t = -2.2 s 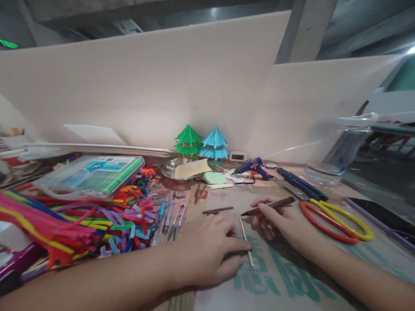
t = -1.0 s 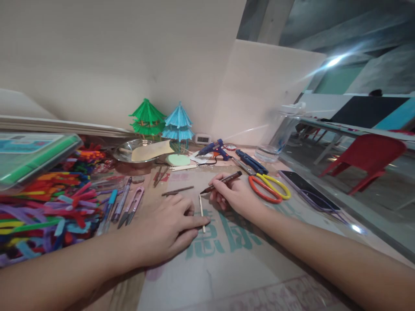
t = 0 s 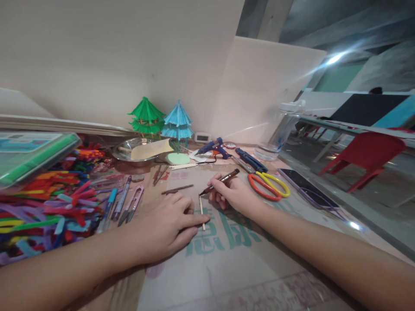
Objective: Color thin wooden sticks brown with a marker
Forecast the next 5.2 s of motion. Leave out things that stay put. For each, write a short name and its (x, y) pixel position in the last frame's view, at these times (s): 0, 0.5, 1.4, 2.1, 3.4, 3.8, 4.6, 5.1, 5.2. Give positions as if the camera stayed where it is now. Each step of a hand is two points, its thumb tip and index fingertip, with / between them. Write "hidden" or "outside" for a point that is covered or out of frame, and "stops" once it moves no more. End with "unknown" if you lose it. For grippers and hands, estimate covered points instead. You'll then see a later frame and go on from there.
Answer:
left hand: (197, 227)/(210, 221) (196, 227)/(205, 221) (196, 227)/(205, 220) (196, 227)/(204, 221) stops

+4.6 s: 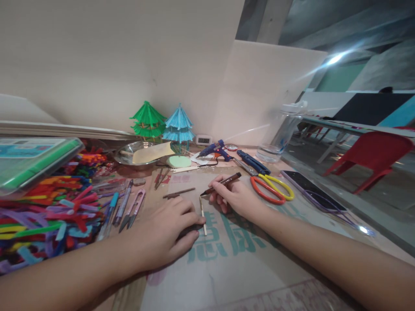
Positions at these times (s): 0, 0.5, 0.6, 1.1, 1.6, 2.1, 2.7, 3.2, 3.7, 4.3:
right hand: (209, 182)/(213, 191) (209, 183)/(213, 191) (209, 183)/(213, 191) (211, 186)/(212, 193) (209, 192)/(212, 197) (210, 186)/(211, 193) (209, 189)/(212, 195) (208, 192)/(212, 198) (210, 191)/(213, 196) (210, 194)/(213, 199)

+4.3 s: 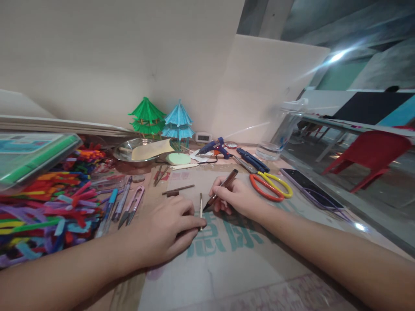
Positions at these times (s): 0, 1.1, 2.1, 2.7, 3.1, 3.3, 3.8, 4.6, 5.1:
left hand: (196, 229)/(207, 227) (195, 227)/(202, 225) (194, 227)/(200, 226) (195, 226)/(200, 226) stops

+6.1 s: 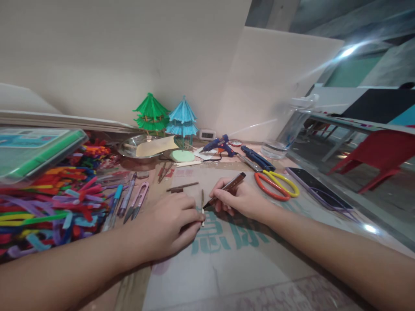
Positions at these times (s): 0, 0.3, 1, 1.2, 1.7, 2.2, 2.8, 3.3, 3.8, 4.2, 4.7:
right hand: (209, 195)/(212, 198) (210, 187)/(214, 191) (210, 189)/(213, 193) (208, 191)/(211, 195) (211, 184)/(212, 189) (210, 188)/(214, 190) stops

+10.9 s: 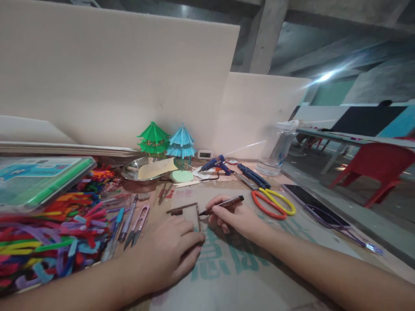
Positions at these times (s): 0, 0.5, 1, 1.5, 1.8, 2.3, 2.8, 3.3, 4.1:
brown marker: (222, 206) (223, 209) (222, 215) (222, 215) (223, 207) (222, 209) stops
left hand: (198, 246)/(205, 243) (201, 247)/(203, 248) (201, 248)/(203, 250) (201, 247)/(203, 249) (201, 246)/(202, 249) stops
right hand: (208, 210)/(208, 211) (210, 211)/(213, 213) (209, 215)/(214, 218) (209, 215)/(214, 219) (211, 206)/(213, 209) (208, 213)/(210, 214) (207, 216)/(211, 218) (208, 216)/(212, 219) (209, 214)/(209, 215)

